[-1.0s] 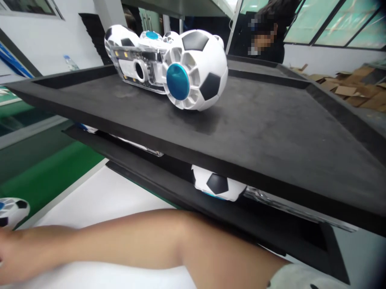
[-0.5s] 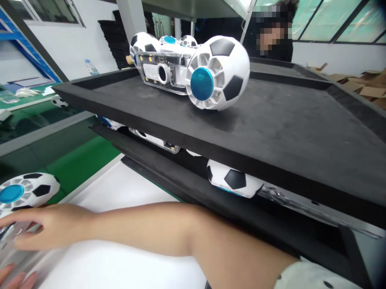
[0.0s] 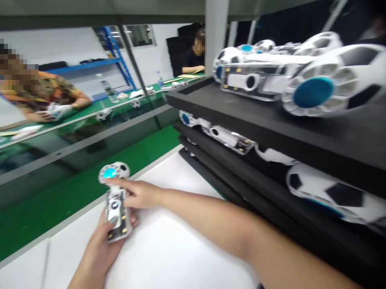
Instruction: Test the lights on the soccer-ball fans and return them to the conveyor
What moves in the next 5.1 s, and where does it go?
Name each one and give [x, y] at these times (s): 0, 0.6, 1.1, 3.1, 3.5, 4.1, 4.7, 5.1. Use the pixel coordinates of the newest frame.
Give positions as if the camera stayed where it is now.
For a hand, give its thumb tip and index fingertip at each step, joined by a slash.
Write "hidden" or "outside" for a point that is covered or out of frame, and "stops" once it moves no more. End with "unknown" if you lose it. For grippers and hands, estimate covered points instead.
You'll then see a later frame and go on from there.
soccer-ball handheld fan: [117, 202] [53, 232] [48, 235] outside hidden hidden [11, 155] [11, 155]
left hand: [115, 216]/[118, 199] [112, 216]/[115, 202] [112, 217]/[111, 203] [82, 241]/[89, 226] unknown
right hand: [124, 201]/[102, 183] [123, 204]/[111, 178] [124, 203]/[112, 175] [115, 209]/[83, 200] [138, 172]/[131, 158] [135, 177]/[129, 168] [133, 175]/[132, 168] [111, 197]/[109, 186]

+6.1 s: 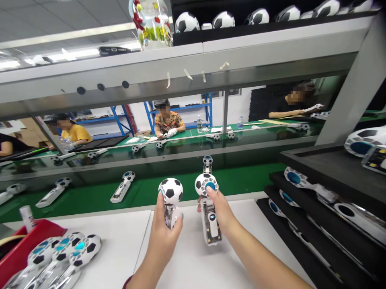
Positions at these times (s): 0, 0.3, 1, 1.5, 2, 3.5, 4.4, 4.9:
soccer-ball handheld fan: [209, 209] [200, 206] [198, 206] [197, 208] [196, 211] [196, 212] [207, 199] [222, 179]
soccer-ball handheld fan: [171, 202] [168, 208] [171, 219] [173, 219] [174, 219] [175, 221] [161, 222] [152, 194]
left hand: [179, 213]/[157, 192] [175, 220]/[162, 202] [179, 226]/[173, 216] [181, 228]/[174, 218] [180, 228]/[174, 217] [182, 232]/[175, 217] [168, 238]/[166, 213] unknown
right hand: [206, 186]/[203, 190] [195, 216]/[199, 195] [197, 218]/[198, 208] [196, 222]/[196, 214] [195, 224]/[194, 217] [195, 231]/[193, 213] [206, 223]/[198, 203] unknown

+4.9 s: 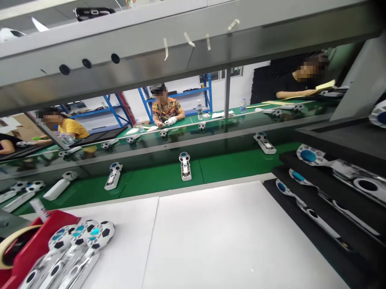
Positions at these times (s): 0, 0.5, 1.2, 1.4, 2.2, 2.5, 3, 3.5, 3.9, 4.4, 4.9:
soccer-ball handheld fan: [231, 162] [244, 143] [231, 151] stops
soccer-ball handheld fan: [159, 182] [151, 167] [161, 168] stops
soccer-ball handheld fan: [185, 166] [185, 166] [200, 165] [201, 163] [215, 175] [215, 192] [206, 195] stops
soccer-ball handheld fan: [113, 175] [113, 175] [127, 174] [129, 172] [167, 196] [185, 195] stops

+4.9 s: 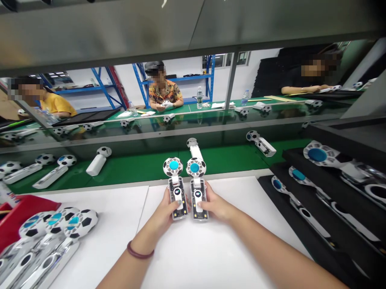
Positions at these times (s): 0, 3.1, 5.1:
soccer-ball handheld fan: [198, 189] [239, 135] [239, 135]
soccer-ball handheld fan: [176, 188] [211, 150] [211, 150]
soccer-ball handheld fan: [99, 161] [143, 154] [194, 198]
soccer-ball handheld fan: [53, 173] [53, 173] [134, 209]
left hand: [183, 200]/[179, 188] [146, 157]/[142, 155] [155, 186]/[165, 182]
right hand: [196, 205]/[196, 181] [194, 170]/[189, 170] [200, 194]/[198, 179]

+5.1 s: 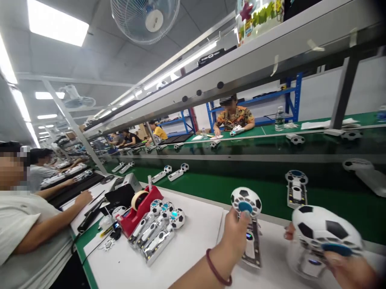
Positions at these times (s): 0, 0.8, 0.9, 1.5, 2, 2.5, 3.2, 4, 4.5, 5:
soccer-ball handheld fan: [320, 245] [293, 234] [292, 233] [293, 234] [293, 235] [292, 235] [291, 236] [289, 237] [355, 224] outside
soccer-ball handheld fan: [249, 225] [254, 227] [256, 227] [256, 225] [256, 226] [258, 226] [258, 227] [258, 227] [264, 201] [270, 175]
left hand: [245, 210]/[248, 209] [263, 243]/[252, 228] [262, 242]/[252, 227] [261, 242]/[251, 226] [259, 245]/[251, 226] [260, 244]/[251, 226] [264, 250]/[251, 226] [265, 252]/[253, 228] unknown
right hand: [308, 246]/[297, 222] [289, 249]/[283, 234] [289, 248]/[284, 235] [293, 251]/[284, 234] [291, 252]/[283, 234] [291, 251]/[283, 235] [291, 258]/[280, 232] [289, 264]/[276, 232] unknown

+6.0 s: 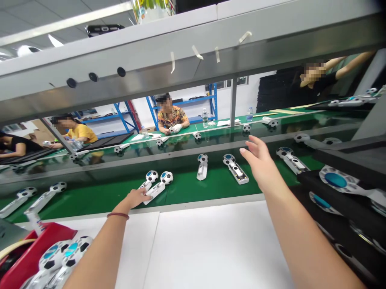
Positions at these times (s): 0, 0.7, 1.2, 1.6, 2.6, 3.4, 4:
soccer-ball handheld fan: hidden [216, 178] [210, 203] [207, 211] [208, 214] stops
soccer-ball handheld fan: hidden [186, 166] [151, 198] [164, 211] [175, 218] [178, 219] [179, 219]
right hand: [241, 149]/[248, 136] [216, 165]/[209, 167] [204, 186]/[197, 178] [205, 180]/[194, 195] [204, 222]/[205, 210] [204, 232]/[202, 209] [205, 232]/[203, 209]

